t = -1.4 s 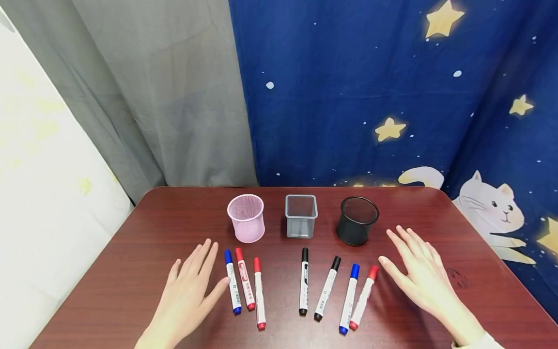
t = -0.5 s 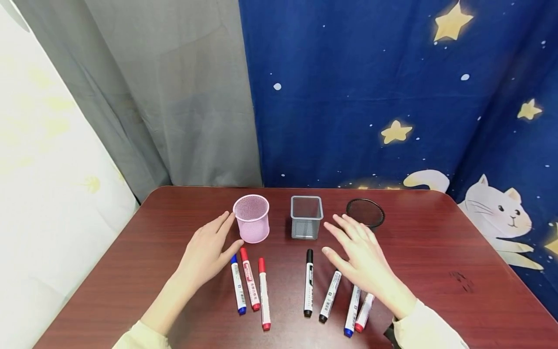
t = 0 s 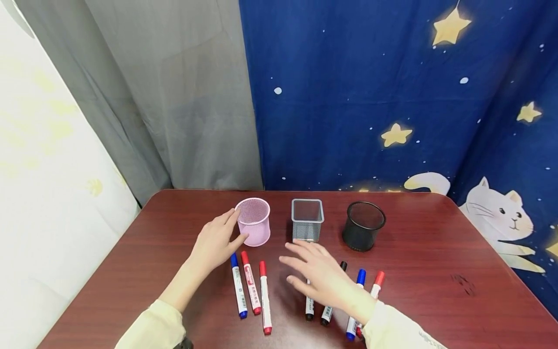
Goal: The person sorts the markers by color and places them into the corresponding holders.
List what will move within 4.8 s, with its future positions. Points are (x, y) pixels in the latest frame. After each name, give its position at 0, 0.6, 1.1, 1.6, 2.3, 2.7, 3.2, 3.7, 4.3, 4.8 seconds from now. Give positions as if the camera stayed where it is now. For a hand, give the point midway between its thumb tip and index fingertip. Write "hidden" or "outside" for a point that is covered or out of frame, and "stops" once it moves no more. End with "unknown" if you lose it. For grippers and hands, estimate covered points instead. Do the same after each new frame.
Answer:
white marker with red cap: (265, 298) (265, 298) (265, 298) (265, 298) (267, 298) (270, 299) (270, 301) (273, 287) (276, 281) (277, 272)
right hand: (279, 270) (262, 302) (265, 310) (263, 312) (266, 316) (267, 315) (263, 310) (264, 290) (267, 276) (267, 264)

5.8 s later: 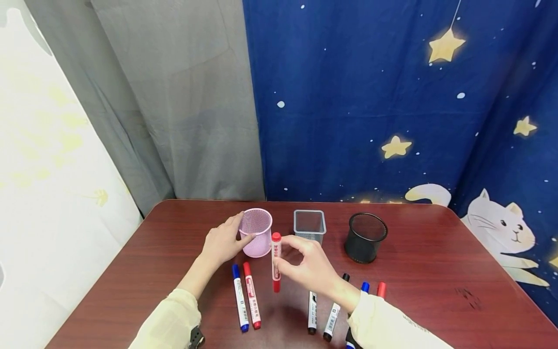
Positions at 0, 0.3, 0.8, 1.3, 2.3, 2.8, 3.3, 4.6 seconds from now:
white marker with red cap: (276, 263) (275, 260) (272, 253) (272, 243) (268, 218) (269, 209) (268, 200) (259, 199)
right hand: (268, 255) (267, 251) (263, 243) (263, 234) (259, 208) (260, 199) (259, 189) (250, 190)

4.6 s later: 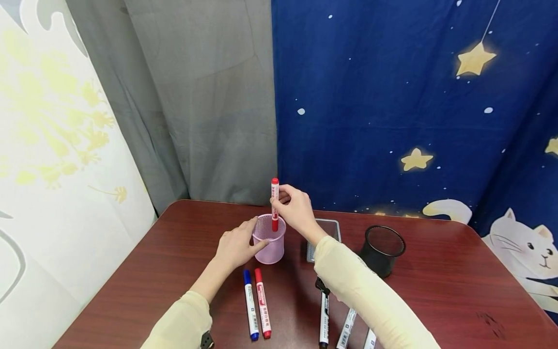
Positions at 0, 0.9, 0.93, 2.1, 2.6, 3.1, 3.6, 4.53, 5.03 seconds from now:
white marker with red cap: (275, 205) (276, 227) (276, 228) (266, 238) stops
right hand: (267, 196) (273, 203) (273, 203) (270, 255) (268, 278) (265, 296) (264, 305) (261, 311) unknown

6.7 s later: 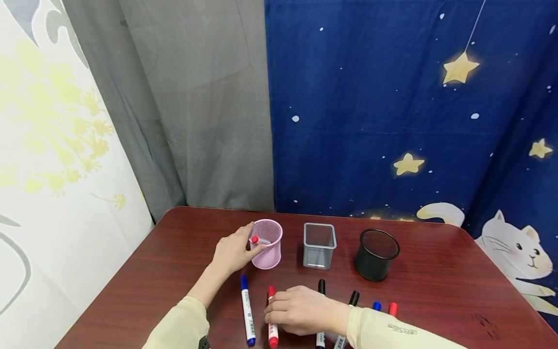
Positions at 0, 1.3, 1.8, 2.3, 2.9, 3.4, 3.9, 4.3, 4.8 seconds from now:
white marker with red cap and red print: (272, 317) (275, 310) (276, 297) (276, 291) (277, 283) (279, 272) (283, 258) (287, 246) (289, 234)
right hand: (265, 323) (269, 310) (269, 300) (268, 292) (270, 282) (273, 271) (276, 255) (280, 242) (283, 229)

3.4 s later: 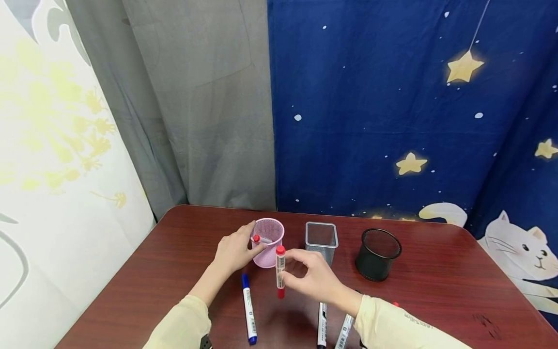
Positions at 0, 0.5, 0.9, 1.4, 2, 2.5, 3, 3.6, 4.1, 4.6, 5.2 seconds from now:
white marker with red cap and red print: (281, 271) (285, 257) (289, 246) (291, 233) (292, 227) (289, 219) (283, 211) (278, 204) (273, 202) (271, 205) (271, 231)
right hand: (275, 270) (278, 254) (282, 241) (285, 228) (285, 220) (283, 213) (276, 204) (271, 198) (266, 197) (263, 200) (266, 206)

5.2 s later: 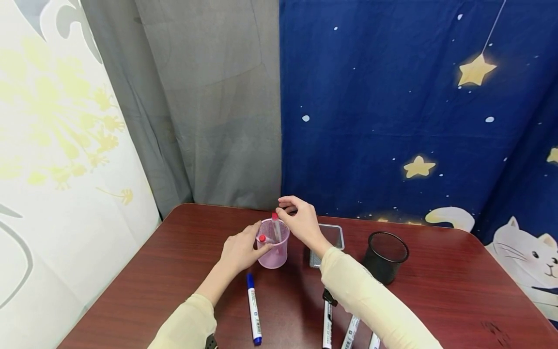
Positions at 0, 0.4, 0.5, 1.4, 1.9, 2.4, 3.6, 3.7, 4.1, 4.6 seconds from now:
right hand: (273, 206) (278, 205) (281, 206) (312, 234) (326, 253) (344, 278) (387, 334) (388, 337) outside outside

